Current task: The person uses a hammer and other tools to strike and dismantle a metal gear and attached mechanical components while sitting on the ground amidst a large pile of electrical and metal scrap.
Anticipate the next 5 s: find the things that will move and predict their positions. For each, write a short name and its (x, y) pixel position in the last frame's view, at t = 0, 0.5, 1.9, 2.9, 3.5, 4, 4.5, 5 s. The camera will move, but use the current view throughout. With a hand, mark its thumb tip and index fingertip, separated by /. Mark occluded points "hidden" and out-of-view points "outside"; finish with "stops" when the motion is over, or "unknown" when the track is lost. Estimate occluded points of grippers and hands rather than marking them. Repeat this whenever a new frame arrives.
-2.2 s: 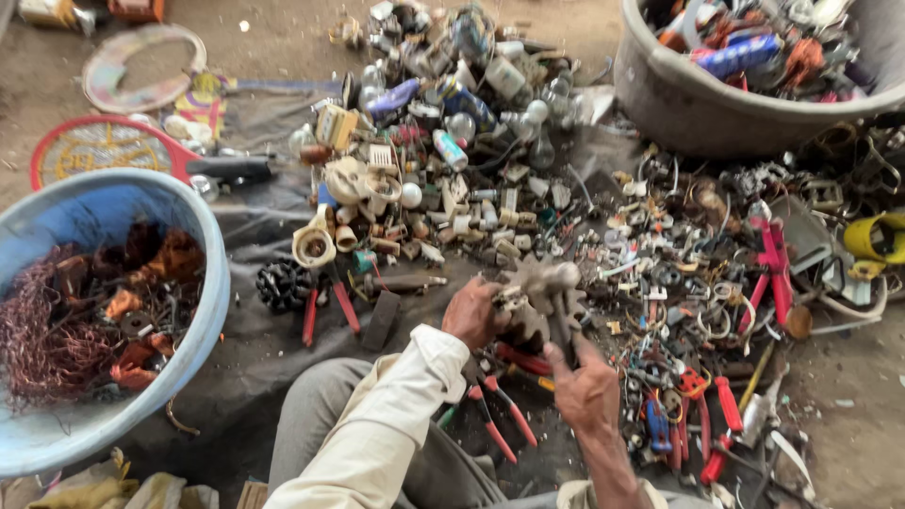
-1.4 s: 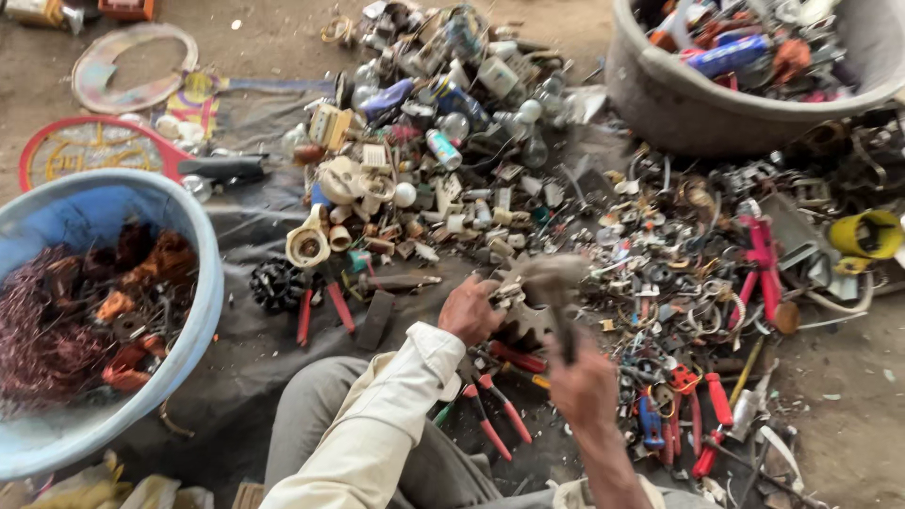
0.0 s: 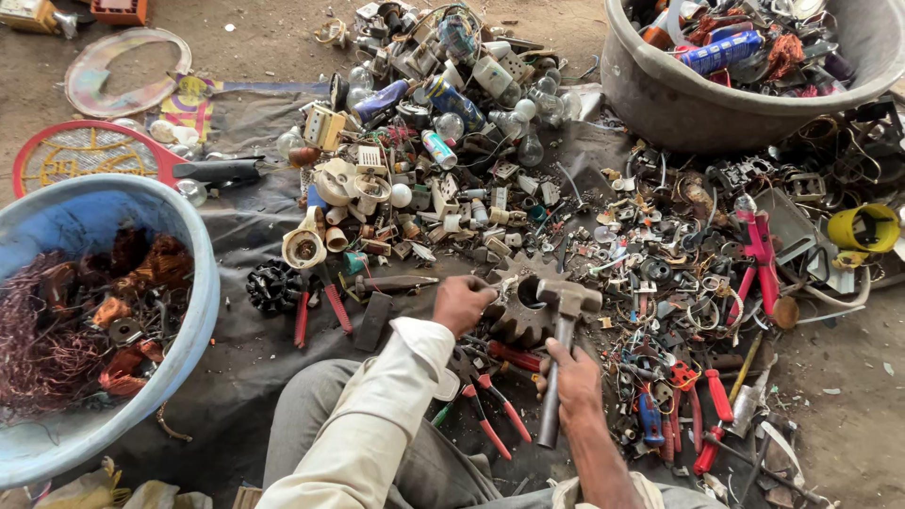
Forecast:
steel hammer: (563, 336) (547, 329) (559, 301) (559, 322) stops
left hand: (492, 293)/(491, 295) (491, 291)/(490, 291) (460, 246)/(466, 249) (431, 215)/(437, 218) (435, 217)/(440, 219) (443, 216)/(448, 217) (460, 229)/(467, 234) (494, 289)/(498, 290)
right hand: (550, 341)/(548, 352) (540, 352)/(564, 348) (544, 288)/(542, 281) (500, 262)/(525, 265) (493, 260)/(499, 261) (517, 268)/(522, 275) (522, 318)/(517, 325) (537, 325)/(530, 326)

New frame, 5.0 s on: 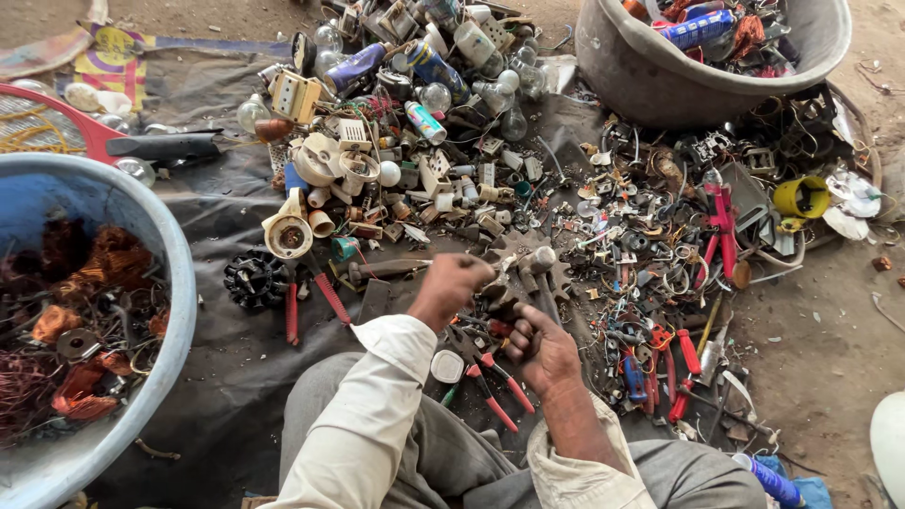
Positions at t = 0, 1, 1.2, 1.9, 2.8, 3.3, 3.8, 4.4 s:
small white ceramic electrical part: hidden hidden hidden (372, 259) (509, 317) (495, 330) (465, 276) (427, 251)
left hand: (487, 274)/(490, 275) (393, 268)/(398, 270) (380, 272)/(393, 261) (361, 236)/(374, 233) (481, 284)/(513, 301) (504, 316)/(509, 309) (458, 274)/(460, 276) (417, 251)/(417, 251)
right hand: (529, 307)/(522, 308) (499, 302)/(486, 280) (387, 280)/(372, 258) (433, 301)/(432, 282) (505, 335)/(514, 308) (507, 333)/(496, 318) (542, 315)/(562, 297) (454, 228)/(449, 213)

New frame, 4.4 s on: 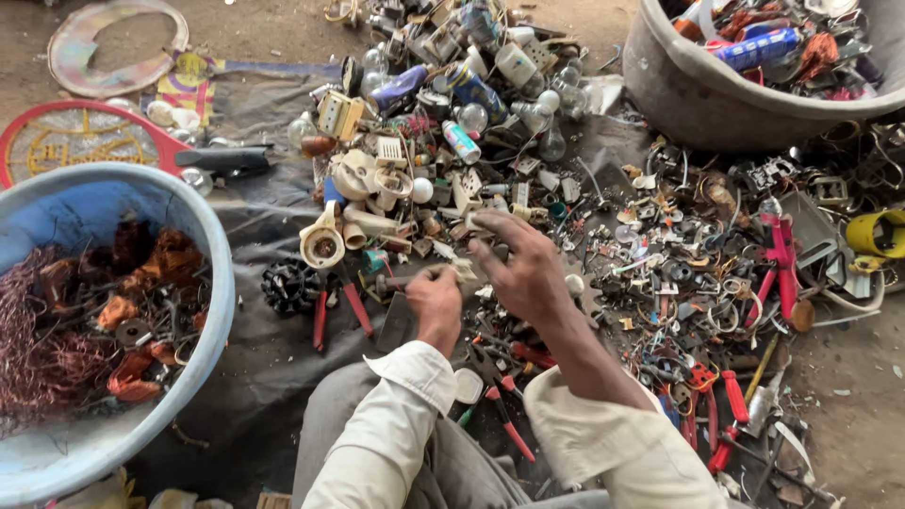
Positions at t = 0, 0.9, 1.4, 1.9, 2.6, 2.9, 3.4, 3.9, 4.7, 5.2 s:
steel hammer: (575, 294) (575, 294) (575, 294) (575, 294) (575, 294) (575, 294) (575, 294) (575, 294) (586, 312) (591, 311)
small white switch piece with metal contacts: hidden hidden (449, 233) (551, 375) (540, 376) (540, 381) (531, 366) (553, 339) (524, 284) (528, 288)
left hand: (451, 269)/(451, 270) (443, 260)/(444, 262) (473, 258)/(475, 255) (258, 266)/(259, 263) (134, 288)/(123, 280) (110, 317)/(103, 298) (35, 281)/(20, 269) (543, 334)/(543, 325) (513, 281)/(513, 284) (517, 286)/(519, 285)
right hand: (484, 252)/(481, 237) (487, 310)/(496, 305) (459, 257)/(465, 201) (560, 375)/(557, 359) (545, 366)/(541, 355) (533, 364)/(531, 346) (535, 359)/(533, 348) (555, 349)/(560, 325) (573, 341)/(580, 343) (581, 348)/(578, 340)

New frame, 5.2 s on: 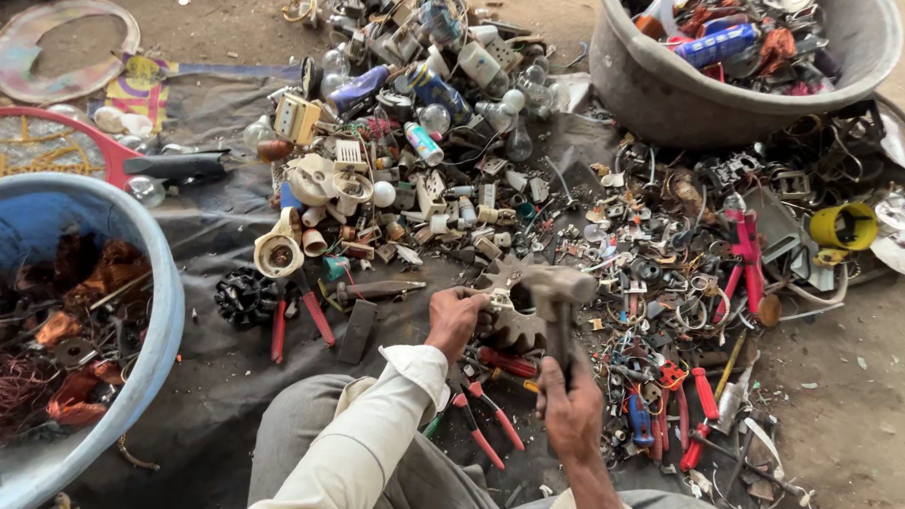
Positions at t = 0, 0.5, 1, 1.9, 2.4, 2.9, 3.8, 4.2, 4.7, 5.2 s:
steel hammer: (557, 328) (562, 331) (561, 337) (561, 349) (556, 329) stops
small white switch piece with metal contacts: (498, 298) (499, 300) (501, 300) (501, 305) (517, 339) (518, 355) (519, 360) (519, 358) stops
left hand: (487, 297)/(489, 296) (491, 301)/(491, 303) (493, 299)/(494, 302) (489, 290)/(487, 288) (515, 330)/(512, 332) (510, 357)/(513, 347) (517, 366)/(519, 349) (513, 351)/(519, 346) (512, 346)/(519, 340) (512, 346)/(520, 338)
right hand: (549, 364)/(547, 353) (552, 366)/(558, 349) (554, 378)/(563, 354) (541, 366)/(543, 376) (526, 346)/(523, 335) (529, 354)/(521, 346) stops

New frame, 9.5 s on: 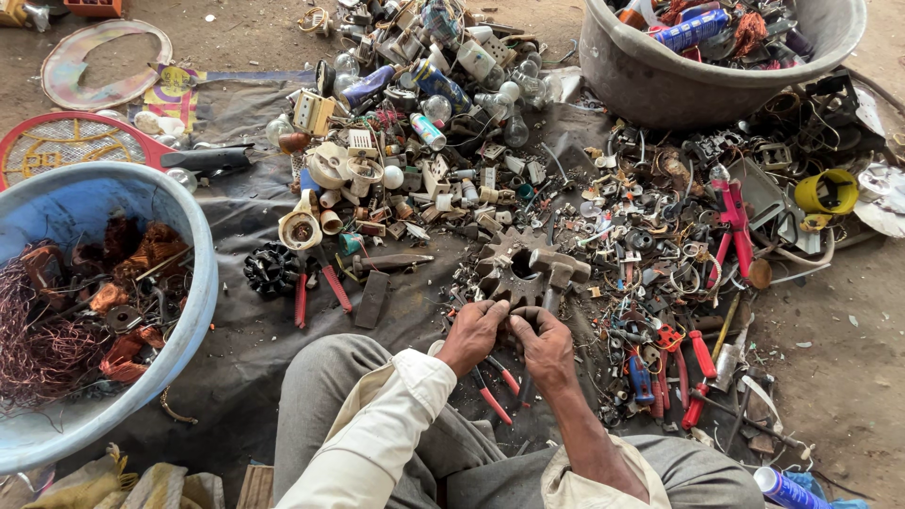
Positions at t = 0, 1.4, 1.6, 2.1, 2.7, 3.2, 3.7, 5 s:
left hand: (505, 301)/(510, 321) (505, 304)/(514, 316) (504, 299)/(513, 314) (502, 299)/(512, 315) (471, 284)/(475, 286) (462, 293)/(483, 305) (141, 274)/(119, 259) (501, 315)/(501, 289)
right hand: (514, 318)/(510, 316) (517, 315)/(513, 315) (513, 318)/(511, 317) (512, 320)/(508, 317) (527, 329)/(526, 321) (532, 318)/(527, 301) (526, 316)/(521, 306) (509, 325)/(504, 315)

